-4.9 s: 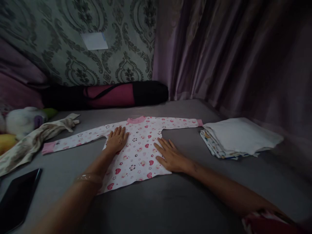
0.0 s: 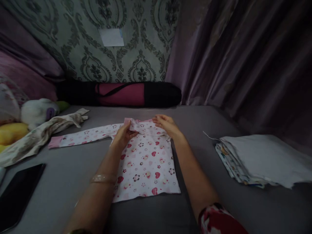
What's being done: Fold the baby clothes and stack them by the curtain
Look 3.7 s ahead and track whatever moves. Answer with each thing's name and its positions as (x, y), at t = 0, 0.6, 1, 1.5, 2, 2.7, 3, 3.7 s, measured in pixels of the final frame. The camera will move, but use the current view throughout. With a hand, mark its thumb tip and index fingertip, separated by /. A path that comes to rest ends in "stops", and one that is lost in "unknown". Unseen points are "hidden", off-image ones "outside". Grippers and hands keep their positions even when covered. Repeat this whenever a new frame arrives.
white baby shirt with pink print: (145, 155) (145, 156) (144, 155) (139, 156) (129, 157) stops
left hand: (131, 121)/(132, 123) (128, 126)/(126, 127) (124, 126)/(124, 127) (120, 128)/(121, 121) (131, 132)/(132, 129) (110, 123)/(110, 121) (106, 124)/(106, 122) (107, 126)/(107, 126)
right hand: (156, 117)/(155, 117) (165, 126)/(161, 122) (158, 128)/(162, 122) (157, 128)/(162, 122) (154, 128)/(160, 122) (130, 132)/(133, 124) (118, 134)/(121, 126) (119, 128)/(122, 122)

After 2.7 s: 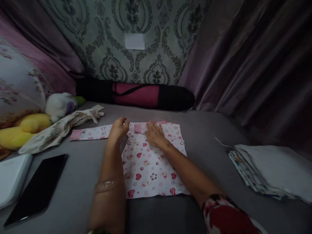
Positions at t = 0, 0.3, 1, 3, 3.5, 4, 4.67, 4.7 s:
right hand: (146, 132)/(147, 124) (134, 133)/(136, 126) (136, 127)/(138, 121) (134, 131)/(132, 131) (127, 134)/(130, 127) (125, 136)/(130, 126) (174, 120)/(165, 124) (172, 121)/(165, 124)

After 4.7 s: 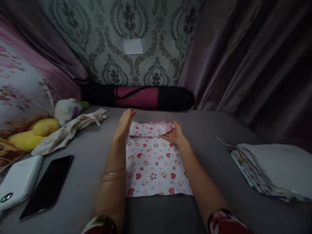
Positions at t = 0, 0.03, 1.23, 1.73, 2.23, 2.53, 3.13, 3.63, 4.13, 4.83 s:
left hand: (130, 109)/(135, 110) (128, 110)/(132, 110) (155, 130)/(158, 124) (153, 131)/(150, 125) (148, 129)/(141, 124) (144, 131)/(141, 125) (142, 131)/(141, 126) (153, 131)/(154, 125) (153, 131)/(152, 124) (144, 154)/(144, 143)
right hand: (174, 121)/(164, 125) (172, 121)/(164, 125) (159, 130)/(157, 123) (156, 134)/(157, 127) (163, 133)/(167, 126) (167, 132)/(170, 126) (169, 132)/(173, 126) (164, 129)/(163, 124) (163, 131)/(162, 124) (168, 154)/(167, 143)

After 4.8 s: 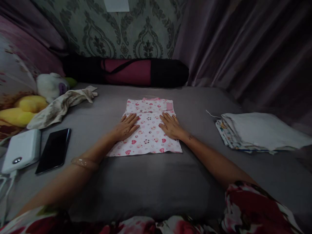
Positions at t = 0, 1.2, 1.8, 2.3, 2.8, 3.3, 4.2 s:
white baby shirt with pink print: (149, 126) (149, 126) (148, 126) (147, 116) (148, 112) (148, 109) (150, 109)
left hand: (139, 125)/(138, 117) (112, 158)/(119, 150) (110, 150)/(117, 147) (117, 116)/(118, 118) (120, 104)/(123, 105) (123, 97)/(123, 99) (134, 99)/(131, 98)
right hand: (160, 124)/(160, 116) (183, 156)/(175, 150) (182, 150)/(174, 148) (179, 120)/(177, 121) (173, 104)/(172, 103) (171, 99)/(172, 100) (172, 100)/(172, 101)

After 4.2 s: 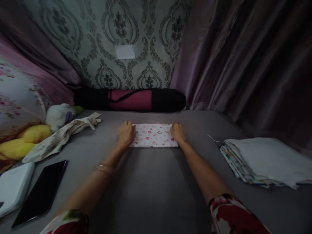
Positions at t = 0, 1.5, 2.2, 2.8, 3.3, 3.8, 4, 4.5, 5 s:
left hand: (135, 126)/(133, 125) (143, 131)/(141, 125) (149, 130)/(149, 125) (146, 131)/(143, 125) (144, 132)/(140, 127) (138, 132)/(135, 127) (133, 135)/(131, 130) (128, 133)/(128, 130) (129, 134)/(128, 130)
right hand: (172, 125)/(172, 126) (160, 130)/(161, 123) (152, 131)/(151, 125) (154, 130)/(155, 124) (156, 131)/(157, 126) (161, 131)/(163, 125) (165, 131)/(168, 126) (162, 132)/(163, 126) (155, 132)/(156, 126)

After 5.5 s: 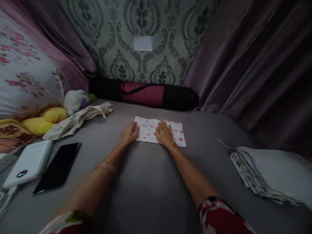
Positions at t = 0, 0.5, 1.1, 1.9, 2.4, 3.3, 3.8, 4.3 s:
left hand: (138, 127)/(137, 122) (136, 126)/(136, 122) (132, 125)/(133, 121) (131, 122)/(133, 120) (138, 124)/(139, 120) (144, 128)/(144, 126) (146, 123)/(147, 121) (145, 123)/(147, 121)
right hand: (157, 128)/(158, 123) (151, 127)/(153, 122) (143, 126)/(146, 121) (132, 127)/(133, 120) (149, 125)/(149, 118) (173, 127)/(175, 123) (180, 126)/(178, 123) (178, 126)/(178, 122)

